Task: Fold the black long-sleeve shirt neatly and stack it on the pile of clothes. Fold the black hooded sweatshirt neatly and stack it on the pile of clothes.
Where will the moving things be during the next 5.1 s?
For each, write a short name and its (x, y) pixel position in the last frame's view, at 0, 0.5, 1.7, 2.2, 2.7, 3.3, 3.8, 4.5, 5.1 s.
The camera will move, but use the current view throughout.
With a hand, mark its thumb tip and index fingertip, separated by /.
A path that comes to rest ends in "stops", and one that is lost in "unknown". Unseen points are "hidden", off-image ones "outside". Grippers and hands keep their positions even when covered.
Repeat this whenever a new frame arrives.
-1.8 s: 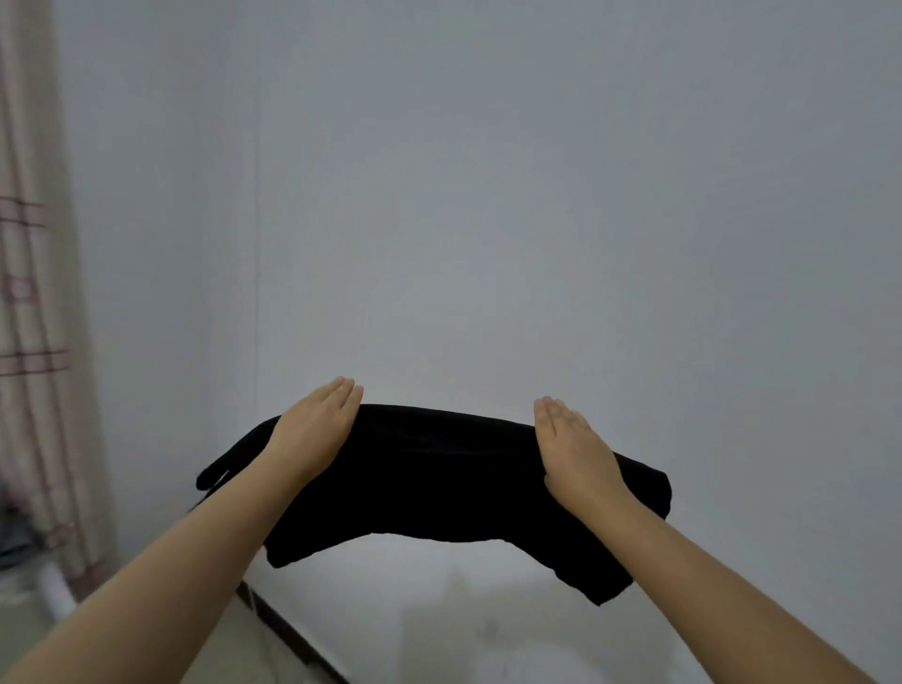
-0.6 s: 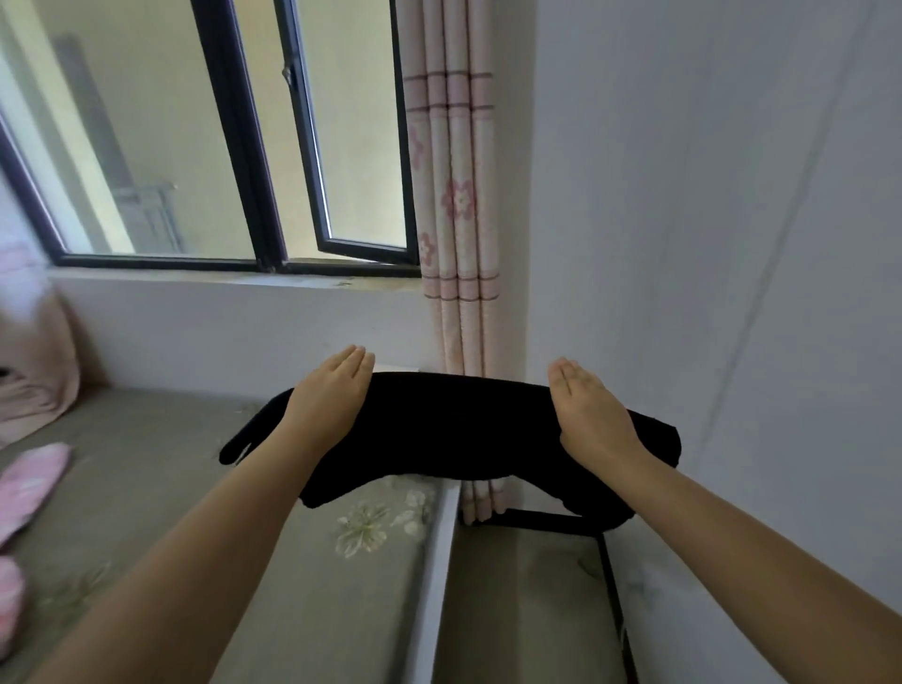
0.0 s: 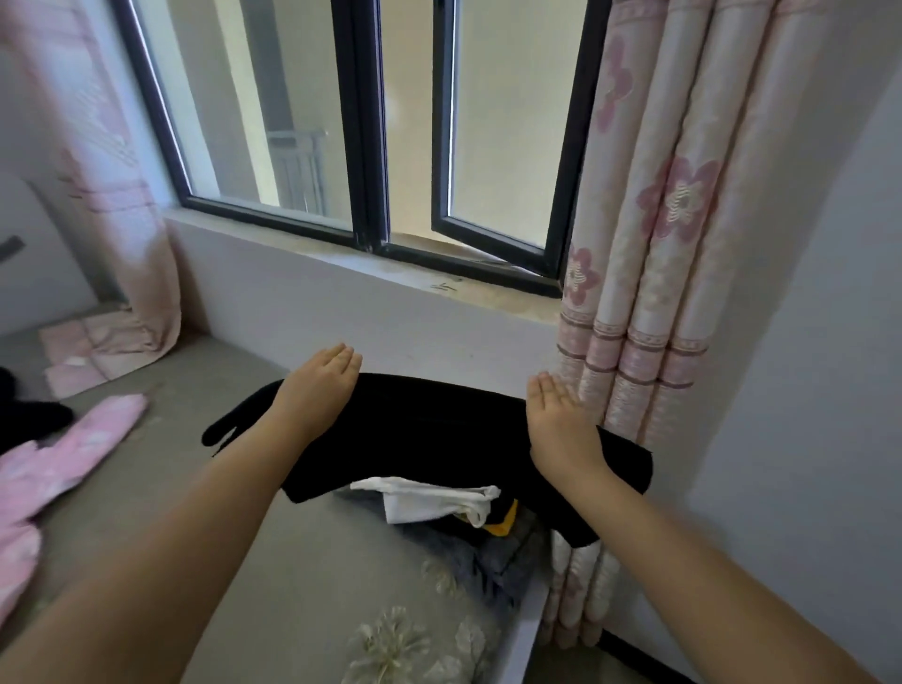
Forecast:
black long-sleeve shirt: (434, 434) (449, 309) (423, 414) hidden hidden hidden hidden hidden hidden
left hand: (342, 374)/(363, 336) (376, 311)/(381, 299) (132, 611)/(93, 595) unknown
right hand: (545, 413)/(533, 361) (512, 338)/(507, 313) (202, 543)/(188, 502) unknown

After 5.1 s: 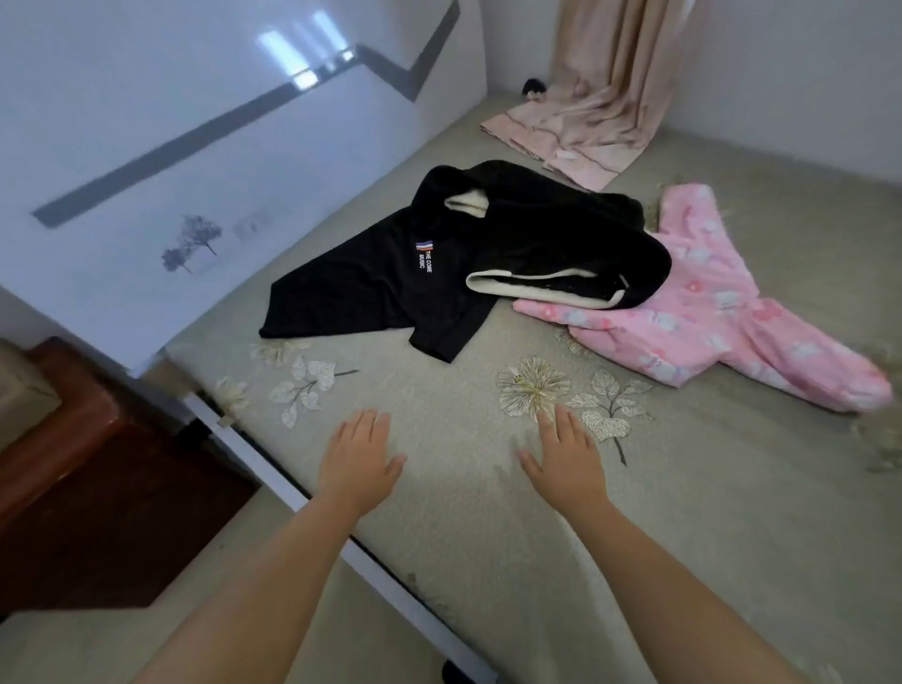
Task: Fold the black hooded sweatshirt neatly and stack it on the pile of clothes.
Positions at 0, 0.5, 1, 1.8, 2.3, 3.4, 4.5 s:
black hoodie with cream hood: (550, 233) (550, 233) (547, 236) (545, 244) (547, 315) (557, 437) (593, 523)
left hand: (402, 446)/(381, 402) (396, 315)/(387, 294) (400, 321)/(391, 334) (403, 326)/(393, 323) (435, 387)/(432, 355) (374, 435)/(386, 411) (502, 421)/(501, 421)
right hand: (518, 444)/(541, 404) (486, 332)/(509, 314) (476, 287)/(490, 272) (478, 301)/(484, 295) (539, 446)/(540, 438) (470, 479)/(478, 465) (612, 564)/(613, 564)

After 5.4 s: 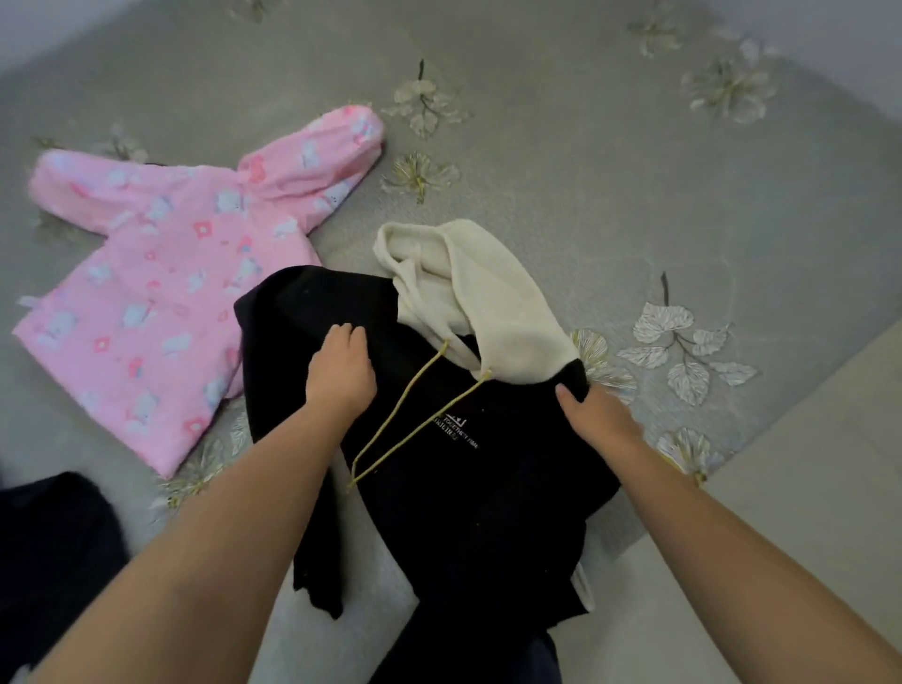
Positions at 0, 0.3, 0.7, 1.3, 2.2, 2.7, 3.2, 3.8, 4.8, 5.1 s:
black hoodie with cream hood: (451, 458) (452, 462) (455, 465) (432, 479) hidden hidden outside (29, 631) outside outside
left hand: (366, 356)/(356, 330) (384, 364)/(367, 321) (376, 316)/(372, 281) (239, 304)/(240, 314) unknown
right hand: (557, 384)/(581, 389) (559, 405)/(571, 405) (575, 422)/(576, 421) (568, 365)/(577, 385) unknown

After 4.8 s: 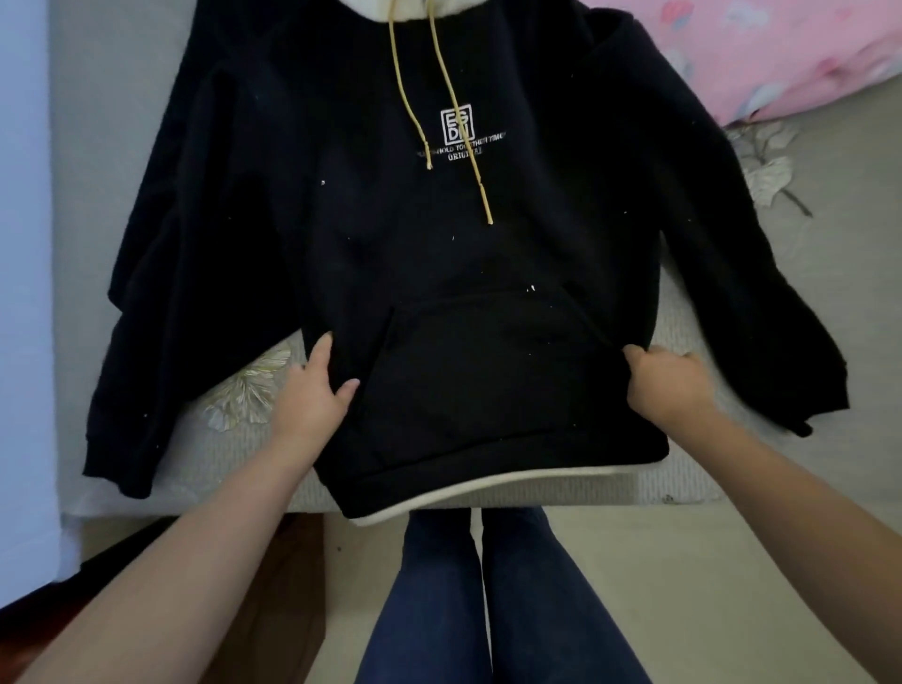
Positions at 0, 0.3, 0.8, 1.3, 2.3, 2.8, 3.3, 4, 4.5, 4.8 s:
black hoodie with cream hood: (472, 233) (469, 243) (475, 317) (469, 293) (459, 237) (470, 302) (476, 306) (462, 304) (439, 304) (441, 305)
left hand: (355, 378)/(323, 330) (349, 386)/(308, 335) (362, 418)/(349, 414) (370, 154)/(355, 143) (349, 26)/outside (529, 242)/(532, 203) (553, 290)/(551, 238) (293, 271)/(297, 281) (318, 245)/(310, 226) (291, 250)/(286, 236)
right hand: (639, 375)/(631, 360) (655, 377)/(650, 377) (602, 398)/(599, 399) (526, 105)/(534, 92) (549, 9)/(565, 1) (734, 316)/(760, 314) (790, 366)/(795, 364) (529, 332)/(495, 306) (630, 279)/(610, 248) (611, 257)/(578, 231)

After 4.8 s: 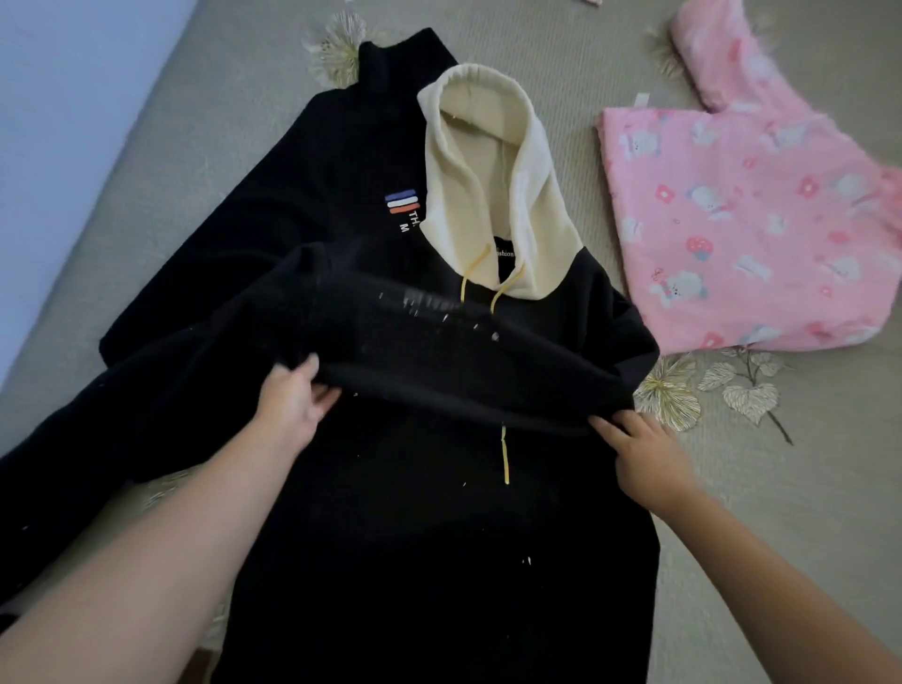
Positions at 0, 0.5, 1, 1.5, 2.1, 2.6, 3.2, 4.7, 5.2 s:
black hoodie with cream hood: (451, 451) (461, 438) (475, 440) (474, 444) (468, 454) (458, 433) (462, 432) (470, 448) (484, 445)
left hand: (318, 358)/(316, 340) (376, 369)/(375, 344) (411, 350)/(398, 304) (416, 388)/(402, 340) (372, 366)/(349, 327) (135, 442)/(132, 470) (103, 416)/(28, 390) (284, 421)/(285, 384) (329, 343)/(337, 300)
right hand: (624, 447)/(595, 410) (634, 337)/(620, 338) (668, 305)/(682, 298) (641, 459)/(645, 436) (623, 433)/(642, 398) (388, 435)/(384, 387) (418, 451)/(409, 411) (549, 393)/(588, 408) (653, 409)/(668, 410)

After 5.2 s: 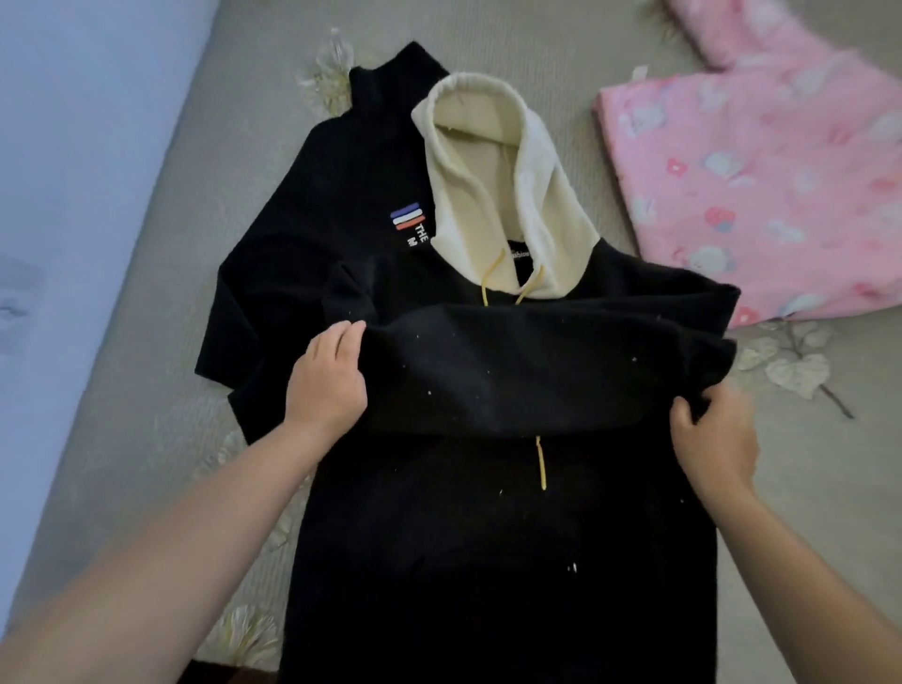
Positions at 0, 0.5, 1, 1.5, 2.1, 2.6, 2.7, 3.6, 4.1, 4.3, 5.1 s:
black hoodie with cream hood: (507, 451) (501, 447) (490, 431) (505, 388) (498, 369) (503, 483) (503, 485) (525, 540) outside outside outside
left hand: (345, 366)/(349, 323) (368, 325)/(365, 320) (346, 292)/(340, 259) (429, 294)/(403, 262) (426, 290)/(403, 268) (408, 310)/(406, 304) (475, 385)/(457, 368) (448, 454)/(451, 405) outside outside (392, 680)/(402, 650)
right hand: (682, 397)/(699, 396) (599, 359)/(612, 318) (623, 323)/(617, 303) (546, 166)/(537, 180) (532, 200)/(528, 210) (626, 461)/(579, 432) (608, 452)/(563, 427) (601, 417)/(596, 426) outside outside (659, 652)/(640, 613)

